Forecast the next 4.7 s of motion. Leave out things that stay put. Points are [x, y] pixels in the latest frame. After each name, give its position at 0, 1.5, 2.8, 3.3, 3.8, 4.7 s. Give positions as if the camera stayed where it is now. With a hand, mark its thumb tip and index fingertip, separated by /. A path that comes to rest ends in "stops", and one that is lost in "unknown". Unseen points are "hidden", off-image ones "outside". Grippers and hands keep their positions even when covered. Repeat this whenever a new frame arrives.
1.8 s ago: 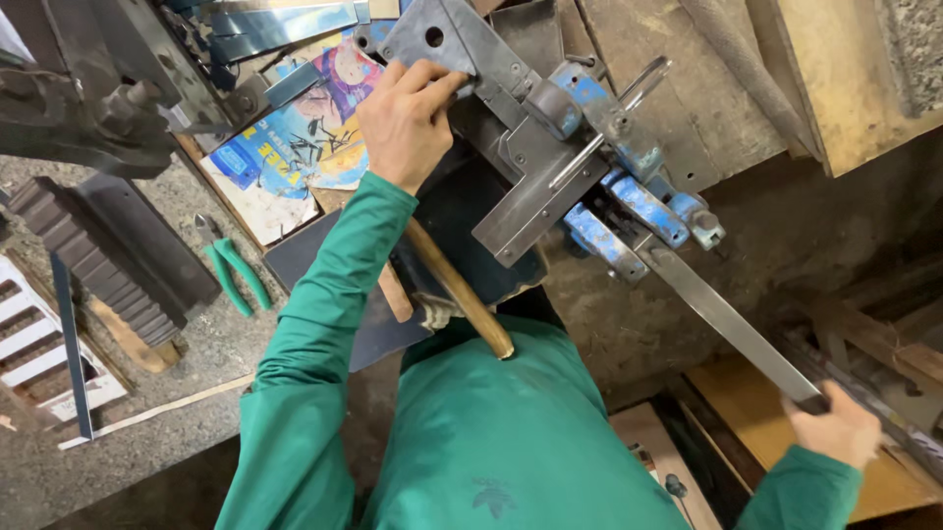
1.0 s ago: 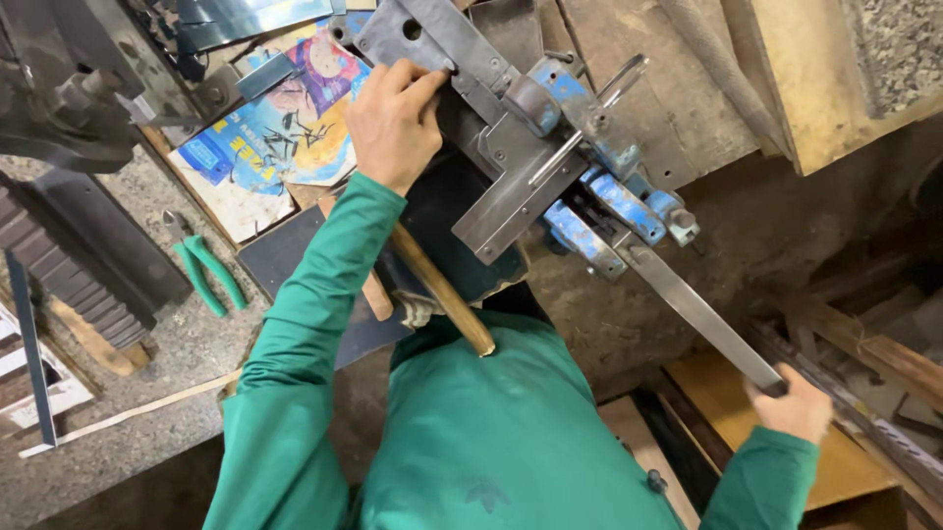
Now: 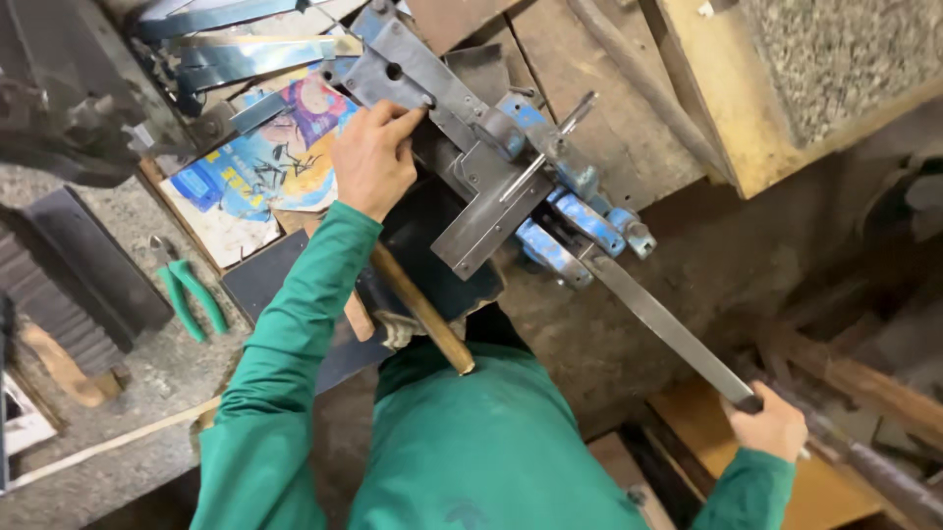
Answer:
long steel lever handle of bender: [675, 336] [672, 337] [662, 370] stops
bent blue steel strip: [426, 102] [399, 167] [370, 386] [370, 396] [366, 411] [372, 393]
narrow wooden block with white face: [355, 312] [355, 312] [355, 312] [342, 290] [338, 349] [357, 327]
left hand: [404, 139]/[421, 112] [403, 209]/[384, 168] [331, 340]/[318, 299] [329, 347]/[312, 306] [335, 364]/[305, 317] [335, 350]/[348, 305]
right hand: [721, 392]/[755, 378] [683, 347]/[711, 324] [369, 324]/[380, 309] [351, 310]/[352, 262] [346, 365]/[336, 320] [367, 341]/[364, 300]

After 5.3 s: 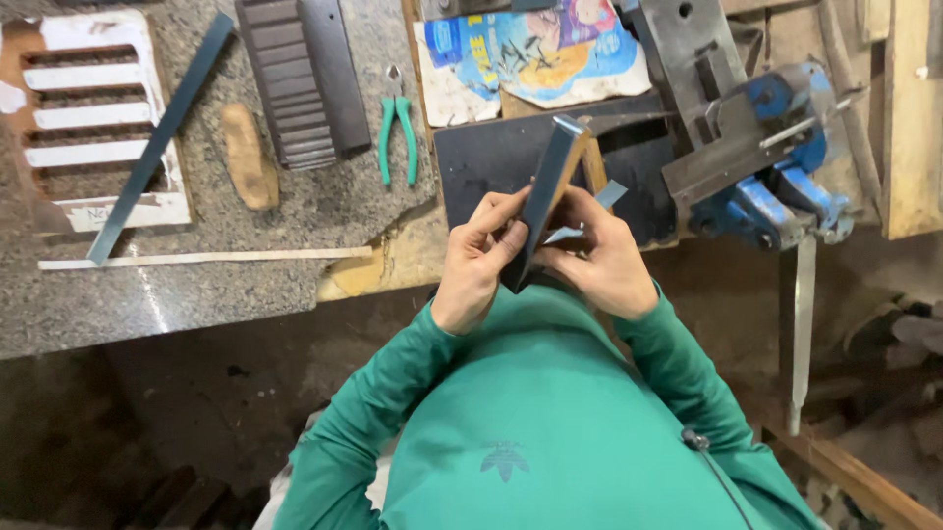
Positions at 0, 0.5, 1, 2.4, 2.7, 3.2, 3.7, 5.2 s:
bent blue steel strip: [519, 272] [533, 152] [507, 147] [529, 203] [514, 199] [466, 189] [553, 228] outside
narrow wooden block with white face: [564, 184] [561, 240] [526, 229] [539, 278] [536, 272] [567, 237] [546, 211] [534, 226]
hammer with wooden handle: [595, 169] [595, 169] [595, 169] [595, 169] [595, 169] [595, 169] [595, 169] outside
left hand: [524, 229]/[536, 191] [491, 203]/[489, 165] [509, 224]/[487, 166] [525, 262]/[492, 185] [517, 255]/[508, 213] [482, 229]/[478, 196] [493, 245]/[516, 234] outside
right hand: [535, 254]/[535, 190] [549, 239]/[560, 207] [560, 265]/[567, 199] [546, 316]/[548, 261] [545, 311]/[542, 253] [548, 268]/[564, 236] [590, 211]/[620, 182] outside

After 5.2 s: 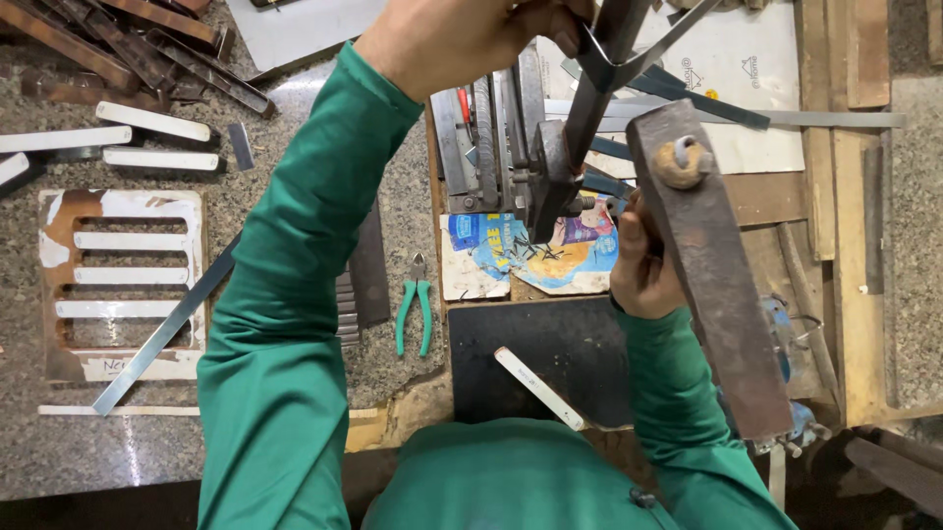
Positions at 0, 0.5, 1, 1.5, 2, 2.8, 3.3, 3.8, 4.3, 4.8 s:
bent blue steel strip: [607, 71] [588, 177] [569, 282] [550, 387] [437, 345] [540, 402] [548, 412] [548, 414] [561, 426] [559, 423]
narrow wooden block with white face: [538, 389] [538, 389] [538, 389] [538, 389] [564, 392] [544, 458] [545, 467] [542, 474] [555, 486] [552, 486]
hammer with wooden handle: [693, 258] [653, 215] [662, 299] [592, 352] [598, 378] stops
right hand: [627, 215]/[641, 193] [612, 197]/[625, 180] [612, 292]/[630, 260] [586, 370]/[595, 337] [558, 416]/[575, 378] [550, 483]/[555, 433] [545, 484]/[556, 438] [547, 488]/[552, 443] [561, 508]/[565, 457] [556, 510]/[564, 460]

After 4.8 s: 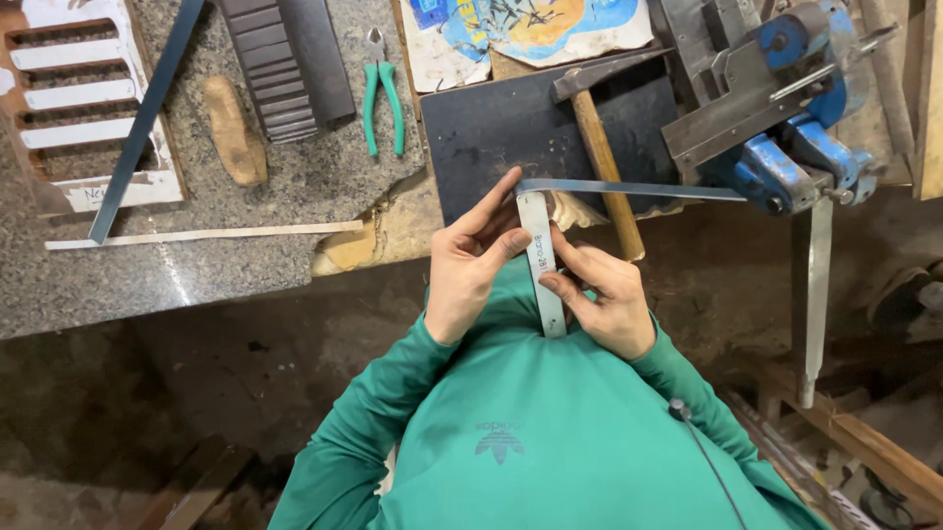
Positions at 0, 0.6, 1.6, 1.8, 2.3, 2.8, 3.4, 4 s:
long steel lever handle of bender: [816, 299] [816, 299] [767, 306] [770, 315] [753, 311] [750, 306] [787, 290] [836, 308]
bent blue steel strip: [538, 184] [529, 163] outside outside outside outside outside [421, 128]
narrow wooden block with white face: [541, 262] [572, 243] [537, 190] [537, 190] [537, 190] [537, 190] [537, 190] [549, 153]
left hand: [527, 235]/[514, 171] [532, 206]/[530, 172] outside outside outside outside outside [434, 175]/[424, 147]
right hand: [544, 283]/[550, 230] [584, 254]/[590, 205] [772, 357]/[792, 361] [794, 379]/[821, 382] [781, 367]/[801, 370] [771, 364]/[792, 362] [769, 334]/[806, 327] [535, 175]/[559, 137]

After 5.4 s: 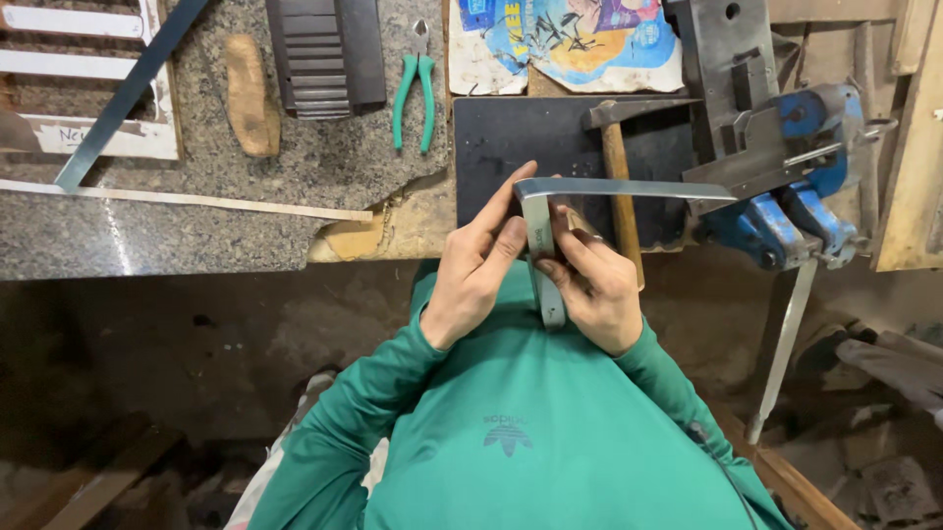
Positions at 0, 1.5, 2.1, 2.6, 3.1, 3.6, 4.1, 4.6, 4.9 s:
bent blue steel strip: [538, 185] [549, 211] [573, 182] [584, 178] [506, 146] [520, 156] [543, 164] [546, 158] [555, 160]
narrow wooden block with white face: [541, 256] [558, 286] [598, 181] [600, 183] [555, 185] [573, 201] [569, 238] [572, 230] [583, 227]
left hand: [524, 221]/[529, 167] [539, 249]/[544, 217] [557, 231]/[567, 212] [564, 219]/[574, 202] [483, 183]/[493, 174] [506, 191]/[521, 174] [526, 202]/[545, 173] [552, 207]/[551, 163] [561, 212]/[555, 164]
right hand: [540, 263]/[554, 207] [554, 294]/[563, 242] [595, 190]/[608, 156] [599, 215]/[600, 183] [581, 218]/[601, 170] [583, 231]/[586, 183] [545, 279]/[584, 219] [555, 258]/[582, 209] [565, 256]/[594, 209]

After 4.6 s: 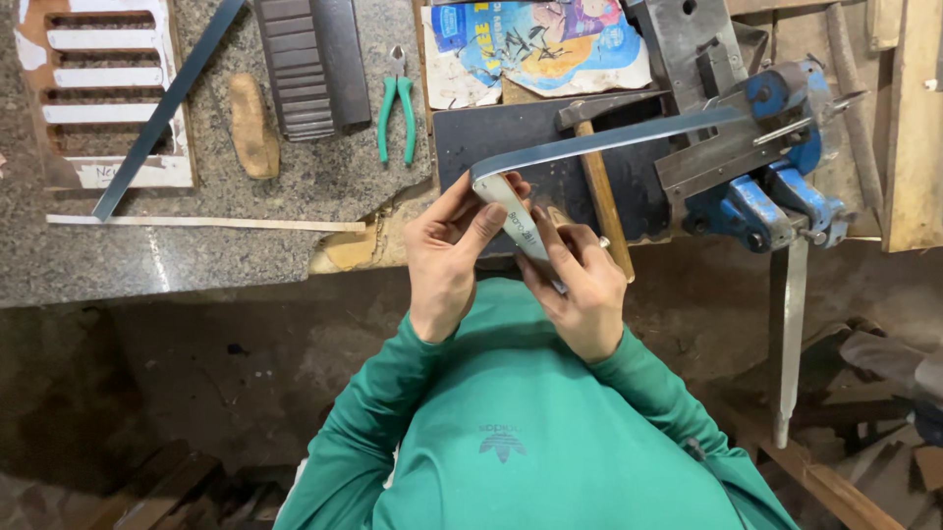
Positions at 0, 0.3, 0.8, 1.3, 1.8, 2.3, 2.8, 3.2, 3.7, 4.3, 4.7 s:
long steel lever handle of bender: [791, 336] [791, 336] [791, 336] [791, 336] [791, 336] [791, 336] [791, 336] [791, 336] [791, 336] [748, 354] [739, 349]
bent blue steel strip: [494, 165] [502, 166] [512, 177] [532, 137] [466, 155] [403, 173] [419, 199] [488, 177] [575, 149] [686, 37] [678, 31]
narrow wooden block with white face: [519, 230] [528, 226] [540, 220] [617, 227] [612, 159] [617, 147] [538, 167] [524, 157] [469, 150] stops
left hand: [502, 210]/[501, 169] [511, 214]/[505, 170] [532, 220]/[524, 190] [506, 252]/[548, 224] [495, 293]/[527, 278] [508, 289]/[541, 276] [499, 237]/[529, 231] [520, 234]/[534, 220] [563, 159]/[584, 141] [653, 64]/[676, 48] [650, 60]/[670, 43]
right hand: [520, 260]/[534, 210] [530, 257]/[546, 208] [545, 238]/[559, 202] [605, 251]/[586, 212] [645, 246]/[572, 217] [650, 239]/[567, 210] [565, 163]/[554, 153] [559, 147]/[544, 150] [747, 248]/[766, 241] [760, 434]/[781, 446] [758, 428]/[779, 441]

